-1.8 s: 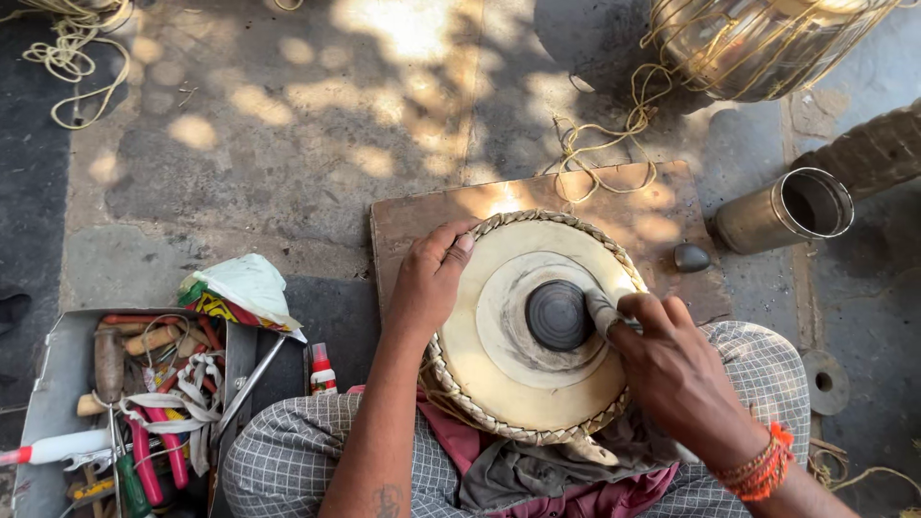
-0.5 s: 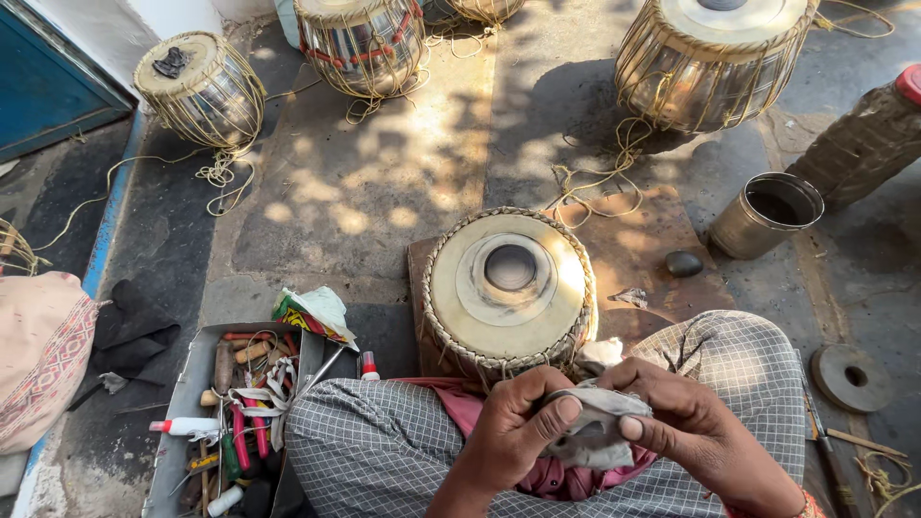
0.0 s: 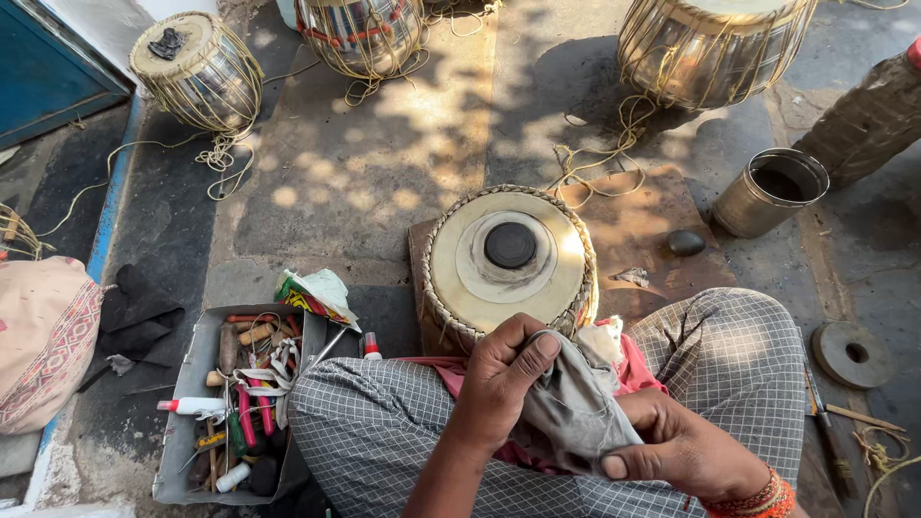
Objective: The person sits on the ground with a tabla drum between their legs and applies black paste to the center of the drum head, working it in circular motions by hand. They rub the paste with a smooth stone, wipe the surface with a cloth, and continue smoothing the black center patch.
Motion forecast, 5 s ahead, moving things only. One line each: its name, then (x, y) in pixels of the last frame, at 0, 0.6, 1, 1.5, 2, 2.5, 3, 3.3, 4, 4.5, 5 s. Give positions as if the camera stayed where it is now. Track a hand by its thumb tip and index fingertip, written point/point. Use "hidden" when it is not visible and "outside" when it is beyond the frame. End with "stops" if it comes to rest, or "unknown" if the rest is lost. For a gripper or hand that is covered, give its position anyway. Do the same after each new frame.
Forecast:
tabla drum with braided rim and black center patch: (509, 269) (509, 269) (509, 269) (509, 269) (509, 269) (509, 269) (503, 277) (514, 283) (519, 283) (523, 285) (529, 289)
grey wiping cloth: (576, 407) (564, 416) (559, 417) (565, 422) (586, 372) (656, 354) (558, 387) (592, 354) (614, 361) (578, 285) (578, 310)
left hand: (554, 340)/(557, 355) (570, 370)/(560, 380) (560, 362)/(547, 374) (563, 356)/(548, 369) (600, 405)/(601, 390) (636, 413)/(622, 395) (430, 261)/(419, 259) (463, 228)/(459, 210) (486, 236)/(491, 225) (484, 235)/(488, 232) (482, 235)/(485, 233)
right hand: (604, 466)/(576, 452) (650, 331)/(639, 303) (586, 455)/(555, 437) (595, 482)/(573, 470) (611, 383)/(589, 351) (656, 353)/(642, 316) (569, 307)/(560, 271) (589, 262)/(570, 232) (586, 278)/(567, 269) (593, 314)/(574, 291) (582, 346)/(588, 347)

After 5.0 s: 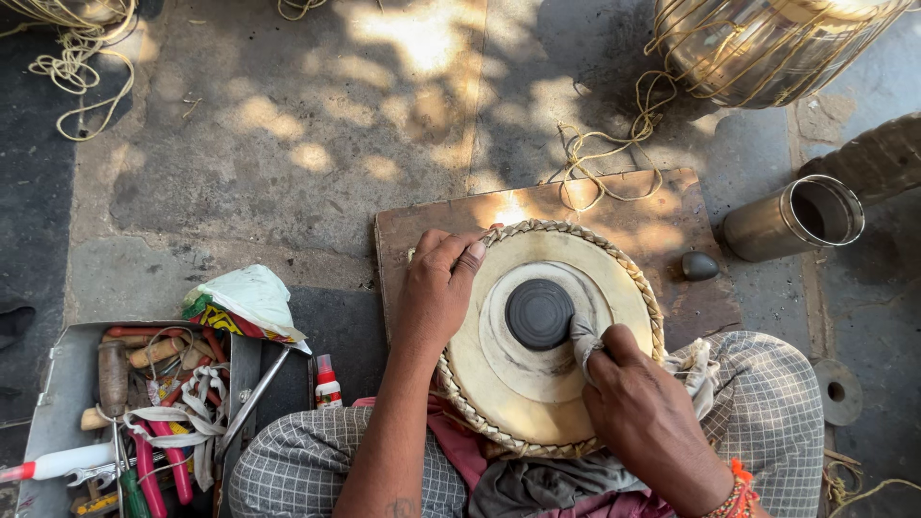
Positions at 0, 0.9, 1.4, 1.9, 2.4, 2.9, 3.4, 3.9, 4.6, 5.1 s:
tabla drum with braided rim and black center patch: (547, 338) (554, 334) (554, 334) (554, 334) (554, 334) (530, 322) (532, 311) (538, 327) stops
grey wiping cloth: (587, 348) (678, 480) (696, 489) (655, 498) (643, 483) (688, 490) (618, 433) (627, 448) (596, 472) (566, 467)
left hand: (478, 246)/(477, 237) (618, 454)/(611, 444) (621, 435)/(619, 419) (628, 434)/(620, 435) (613, 410)/(597, 411) (470, 269)/(459, 250) (441, 259)/(421, 232) (467, 250)/(469, 221) (467, 264)/(468, 236) (453, 252)/(455, 230)
right hand: (591, 393)/(598, 395) (728, 445)/(645, 412) (743, 451)/(657, 403) (713, 458)/(637, 448) (737, 481)/(644, 421) (828, 517)/(766, 457) (603, 358)/(585, 309) (593, 327)/(563, 299) (606, 389)/(594, 368) (573, 406)/(566, 373)

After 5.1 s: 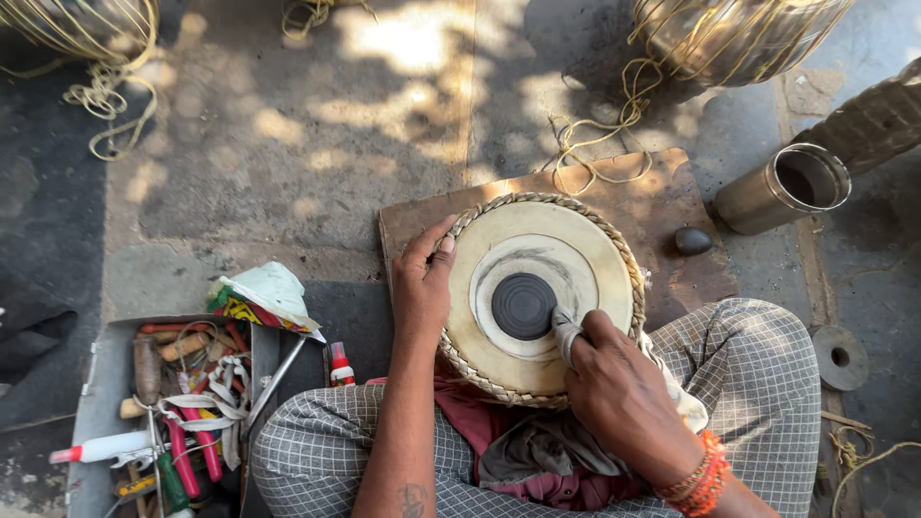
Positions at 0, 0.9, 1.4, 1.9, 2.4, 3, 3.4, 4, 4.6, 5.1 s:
tabla drum with braided rim and black center patch: (537, 302) (534, 301) (534, 301) (534, 301) (516, 285) (532, 288) (531, 285) (530, 286) (533, 279) (528, 277)
grey wiping cloth: (568, 432) (627, 418) (587, 426) (630, 370) (596, 404) (584, 432) (568, 432) (594, 418) (568, 424) (585, 404)
left hand: (452, 239)/(454, 218) (602, 376)/(598, 374) (600, 365)/(584, 378) (645, 427)/(623, 422) (446, 219)/(444, 195) (452, 230)/(451, 214) (454, 227)/(453, 212) (457, 228)/(454, 212) (448, 227)/(444, 210) (444, 230)/(439, 212)
right hand: (572, 375)/(564, 344) (691, 381)/(616, 340) (641, 451)/(595, 424) (679, 354)/(627, 315) (587, 281)/(567, 262) (599, 358)/(564, 316) (555, 351)/(534, 333) (583, 300)/(571, 291) (555, 357)/(539, 333) (590, 293)/(571, 285)

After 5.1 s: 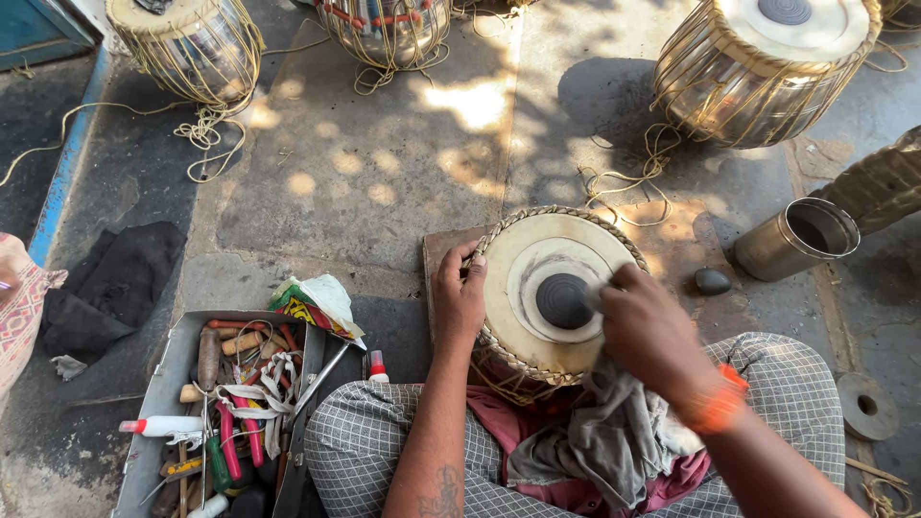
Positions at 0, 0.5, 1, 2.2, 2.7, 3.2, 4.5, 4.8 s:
tabla drum with braided rim and black center patch: (555, 299) (552, 309) (543, 313) (549, 318) (540, 315) (537, 321) (559, 325) (557, 324)
grey wiping cloth: (604, 429) (610, 431) (626, 451) (604, 438) (619, 388) (616, 429) stops
left hand: (481, 256)/(477, 242) (471, 274)/(456, 265) (468, 268)/(448, 257) (464, 281)/(455, 279) (461, 273)/(456, 275) (452, 281)/(440, 283) (525, 264)/(511, 232) (524, 263)/(510, 232)
right hand: (612, 319)/(595, 311) (571, 485)/(587, 486) (626, 386)/(620, 358) (584, 344)/(575, 325) (574, 310)/(574, 304) (548, 442)/(542, 428) (562, 286)/(544, 201) (563, 287)/(544, 202)

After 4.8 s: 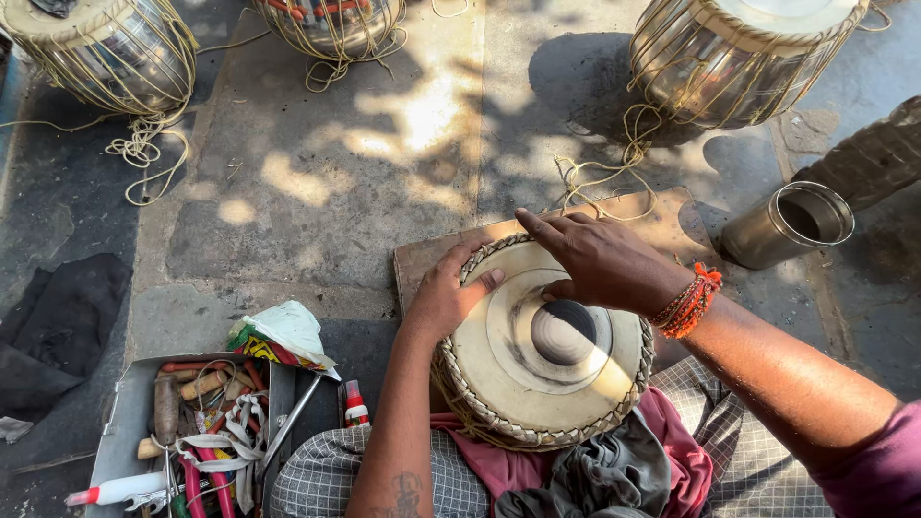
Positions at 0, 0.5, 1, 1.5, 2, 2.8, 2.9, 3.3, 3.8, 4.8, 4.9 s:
tabla drum with braided rim and black center patch: (544, 342) (536, 347) (522, 321) (540, 335) (547, 343) (545, 344) (544, 343) (543, 343) (529, 338) (544, 346) (546, 347)
left hand: (504, 272)/(487, 237) (498, 271)/(480, 243) (482, 257)/(468, 234) (504, 262)/(487, 229) (510, 269)/(490, 238) (505, 271)/(488, 237) (505, 270)/(486, 237) (505, 269)/(484, 238) (490, 266)/(472, 241) (511, 272)/(492, 236) (512, 272)/(491, 237)
right hand: (547, 297)/(520, 206) (545, 298)/(520, 207) outside (575, 257)/(566, 178) (539, 296)/(508, 202) (551, 294)/(509, 204) (553, 293)/(510, 204) (564, 289)/(523, 204) (575, 295)/(556, 212) (544, 285)/(525, 199) (543, 289)/(518, 199)

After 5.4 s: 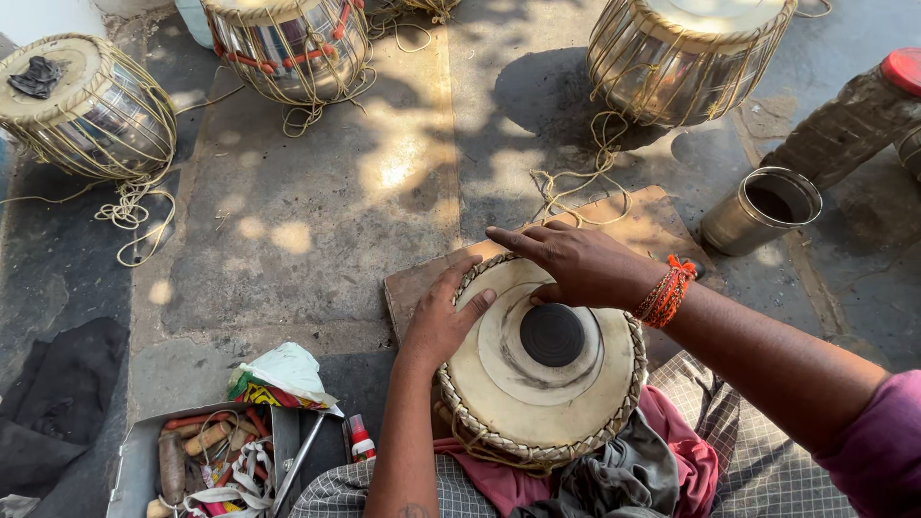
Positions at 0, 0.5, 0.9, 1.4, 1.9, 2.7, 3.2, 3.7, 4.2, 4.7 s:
tabla drum with braided rim and black center patch: (540, 361) (539, 361) (538, 359) (538, 359) (543, 362) (538, 334) (525, 325) (531, 336) (543, 358) (519, 321)
left hand: (496, 291)/(473, 257) (495, 291)/(474, 257) (494, 291)/(473, 258) (493, 292)/(473, 257) (497, 294)/(475, 259) (496, 288)/(474, 258) (478, 280)/(455, 266) (492, 280)/(474, 247) (495, 288)/(477, 253) (478, 282)/(463, 253)
right hand: (540, 302)/(487, 225) (543, 298)/(493, 225) (550, 297)/(500, 226) (563, 305)/(517, 230) (534, 302)/(490, 219) (565, 305)/(520, 225) (564, 296)/(583, 238) (560, 275)/(565, 223) (536, 276)/(528, 210) outside

